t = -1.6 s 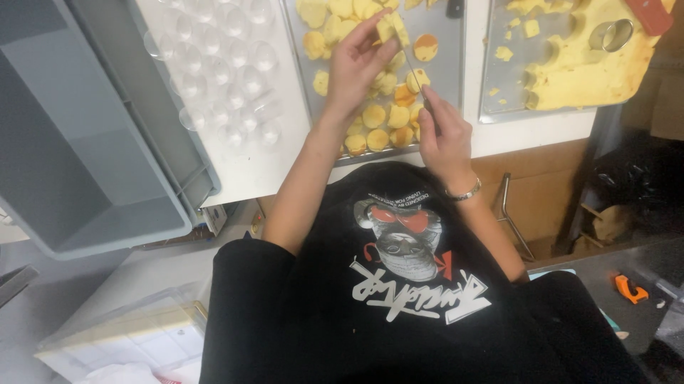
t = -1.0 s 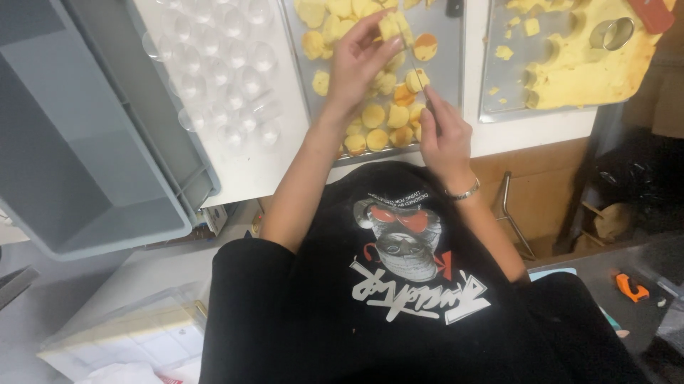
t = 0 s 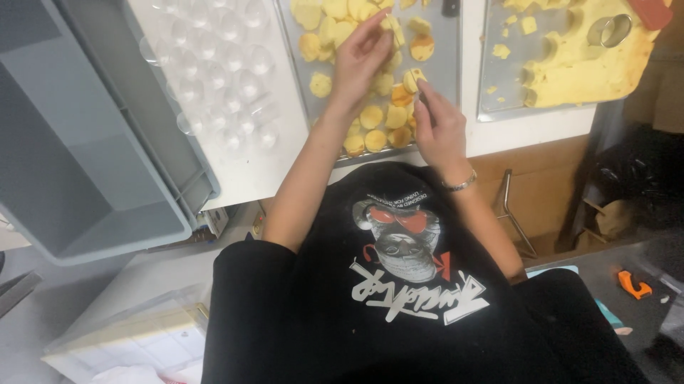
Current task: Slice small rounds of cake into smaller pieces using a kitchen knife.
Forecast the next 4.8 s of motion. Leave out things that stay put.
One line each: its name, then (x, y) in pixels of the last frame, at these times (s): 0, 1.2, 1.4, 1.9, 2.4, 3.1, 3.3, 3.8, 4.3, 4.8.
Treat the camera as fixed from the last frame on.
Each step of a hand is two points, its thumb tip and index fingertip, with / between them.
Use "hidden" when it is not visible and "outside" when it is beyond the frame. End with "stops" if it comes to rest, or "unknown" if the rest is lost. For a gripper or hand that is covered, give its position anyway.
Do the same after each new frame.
kitchen knife: (410, 70) (406, 63) (405, 64) (490, 50) (455, 74) (411, 73) (412, 73) (405, 63) (400, 60) (395, 61)
small yellow cake round: (395, 115) (395, 115) (395, 115) (402, 112) (417, 68) (388, 32) (387, 32) (384, 36) (379, 39) (376, 40)
left hand: (391, 39)/(388, 10) (389, 40)/(390, 17) (391, 47)/(391, 24) (399, 119)/(410, 113) (418, 86)/(417, 55) (393, 50)/(388, 13) (392, 49)/(388, 13) (390, 50)/(384, 16) (385, 51)/(377, 20) (383, 53)/(372, 21)
right hand: (420, 103)/(421, 80) (417, 99)/(417, 75) (415, 96)/(415, 74) (487, 81)/(477, 70) (455, 111)/(456, 92) (422, 112)/(423, 87) (423, 112)/(424, 87) (413, 102)/(413, 77) (406, 97)/(406, 73) (403, 94)/(403, 73)

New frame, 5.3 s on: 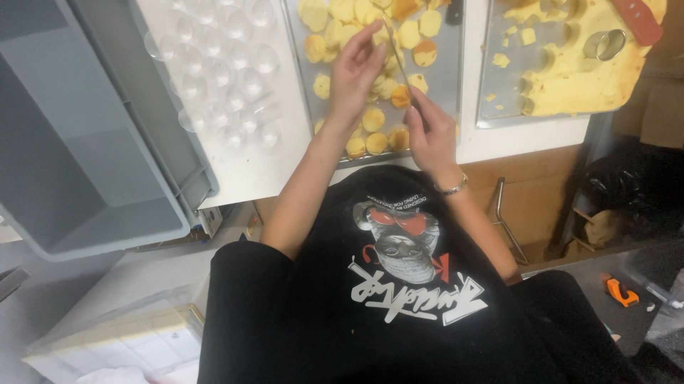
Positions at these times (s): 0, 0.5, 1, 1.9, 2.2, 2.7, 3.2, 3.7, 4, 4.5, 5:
kitchen knife: (402, 70) (400, 73) (399, 61) (398, 66) (395, 69) (404, 66) (484, 62) (453, 77) (417, 79) (419, 78) (408, 76)
small yellow cake round: (383, 38) (381, 38) (387, 41) (389, 48) (382, 44) (367, 46) hidden hidden hidden hidden hidden
small yellow cake round: (373, 119) (373, 119) (373, 119) (373, 119) (373, 119) (373, 119) (381, 114) (404, 99) (402, 45) (407, 43) (393, 44)
left hand: (384, 51)/(381, 22) (384, 51)/(381, 21) (390, 55)/(385, 27) (391, 58)/(386, 34) (384, 53)/(380, 28) (370, 51)/(371, 28) (392, 95)/(402, 81) (405, 114)/(404, 83) (405, 62)/(399, 27) (405, 61)/(400, 28) (392, 55)/(387, 29)
right hand: (411, 109)/(411, 86) (411, 114)/(410, 89) (407, 101)/(406, 77) (404, 101)/(405, 80) (404, 108)/(406, 89) (408, 99)/(408, 81) (477, 96)/(470, 85) (451, 111)/(449, 92) (427, 120)/(427, 97) (428, 116)/(429, 92) (419, 114)/(418, 91)

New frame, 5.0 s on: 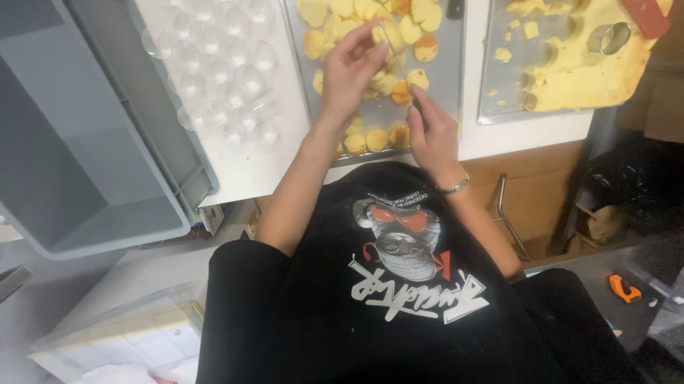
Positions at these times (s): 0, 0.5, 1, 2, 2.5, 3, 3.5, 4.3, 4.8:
kitchen knife: (402, 70) (410, 58) (431, 56) (407, 72) (402, 65) (407, 56) (415, 55) (405, 71) (406, 70)
small yellow cake round: (387, 37) (378, 53) hidden hidden hidden hidden hidden hidden hidden
small yellow cake round: hidden hidden (366, 108) (390, 36) (386, 34) (377, 64) hidden hidden hidden
small yellow cake round: hidden hidden hidden hidden hidden hidden (326, 118) (382, 34) (388, 30)
left hand: (386, 49)/(381, 22) (375, 77)/(373, 56) (371, 117)/(364, 91) (387, 49)/(383, 15) (386, 48)/(381, 19) (383, 77)/(371, 47) (338, 131)/(329, 109) (387, 58)/(379, 14) (390, 52)/(385, 13)
right hand: (414, 109)/(413, 85) (416, 95)/(416, 74) (434, 96)/(434, 78) (419, 112)/(418, 89) (411, 103)/(412, 80) (414, 95)/(414, 76) (421, 98)/(422, 78) (416, 112)/(416, 86) (416, 112)/(418, 87)

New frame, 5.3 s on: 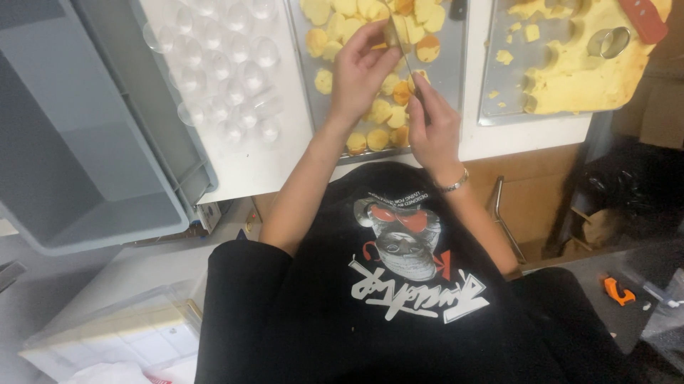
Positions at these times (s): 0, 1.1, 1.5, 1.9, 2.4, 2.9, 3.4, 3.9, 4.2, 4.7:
kitchen knife: (405, 59) (400, 60) (400, 55) (400, 56) (427, 56) (404, 74) (397, 72) (402, 72) (402, 62) (399, 63)
small yellow cake round: (356, 142) (356, 142) (356, 142) (356, 142) (359, 140) (359, 88) (382, 37) (387, 35) (390, 38) (386, 42)
left hand: (397, 53)/(390, 21) (382, 36)/(375, 5) (391, 44)/(390, 25) (388, 48)/(389, 31) (358, 147)/(358, 127) (359, 99)/(355, 80) (380, 52)/(372, 20) (386, 49)/(380, 16) (390, 51)/(386, 23) (388, 53)/(379, 24)
right hand: (415, 100)/(416, 74) (410, 97)/(410, 72) (407, 92)/(410, 68) (408, 94)/(409, 71) (429, 95)/(431, 77) (414, 117)/(415, 91) (410, 115)/(410, 89) (414, 114)/(415, 89) (411, 103)/(413, 78) (408, 102)/(410, 78)

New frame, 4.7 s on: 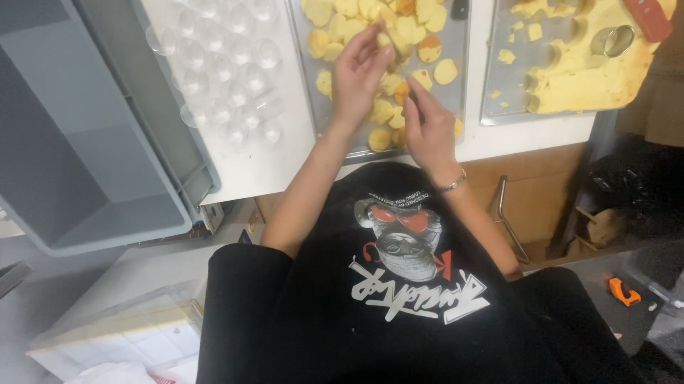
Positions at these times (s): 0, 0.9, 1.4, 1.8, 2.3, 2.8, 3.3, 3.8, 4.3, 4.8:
kitchen knife: (400, 62) (414, 58) (399, 79) (407, 79) (402, 70) (401, 68) (398, 66) (424, 58) (410, 77) (414, 70)
small yellow cake round: hidden (332, 141) (381, 53) (394, 42) (389, 32) (389, 38) (387, 56) hidden hidden hidden
small yellow cake round: (379, 139) (379, 139) (379, 139) (379, 139) (379, 139) (379, 139) (379, 139) (378, 136) (394, 44) (404, 45)
left hand: (389, 52)/(380, 23) (341, 151)/(339, 135) (375, 60)/(377, 39) (387, 49)/(386, 26) (381, 43)/(379, 19) (384, 47)/(383, 26) (385, 63)/(383, 47) (380, 147)/(385, 129) (394, 64)/(387, 30) (401, 58)/(396, 29)
right hand: (409, 101)/(411, 77) (420, 99)/(422, 83) (410, 117)/(411, 93) (418, 121)/(421, 97) (414, 110)/(415, 85) (413, 107)/(414, 82) (406, 100)/(409, 80) (428, 95)/(428, 75) (420, 118)/(422, 94) (423, 109)/(424, 87)

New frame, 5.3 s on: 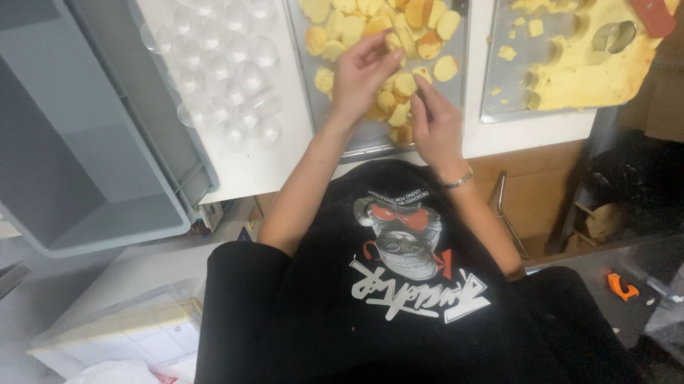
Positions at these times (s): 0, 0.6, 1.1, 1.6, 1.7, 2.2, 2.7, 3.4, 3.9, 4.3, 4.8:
kitchen knife: (408, 61) (442, 53) (447, 62) (413, 71) (411, 72) (411, 59) (407, 60) (440, 57) (475, 54) (435, 66) (411, 70)
small browned cake round: (402, 133) (406, 128) (413, 82) (396, 33) (393, 30) (403, 41) (400, 43) (396, 52) hidden hidden hidden
small yellow cake round: hidden (430, 129) (430, 129) (430, 129) (430, 129) (430, 129) (430, 129) (430, 129) (434, 125) (406, 37) (391, 22)
left hand: (397, 54)/(393, 28) (406, 125)/(417, 112) (415, 103)/(413, 76) (397, 49)/(387, 16) (393, 46)/(382, 10) (403, 59)/(394, 29) (401, 58)/(390, 29) (403, 63)/(394, 37) (432, 134)/(439, 126) (411, 57)/(397, 20) (392, 41)/(384, 5)
right hand: (415, 99)/(417, 77) (443, 88)/(443, 70) (446, 99)/(448, 77) (422, 112)/(423, 89) (421, 114)/(422, 90) (415, 96)/(419, 71) (413, 95)/(416, 75) (441, 89)/(434, 80) (470, 89)/(463, 77) (439, 105)/(442, 79) (420, 110)/(422, 85)

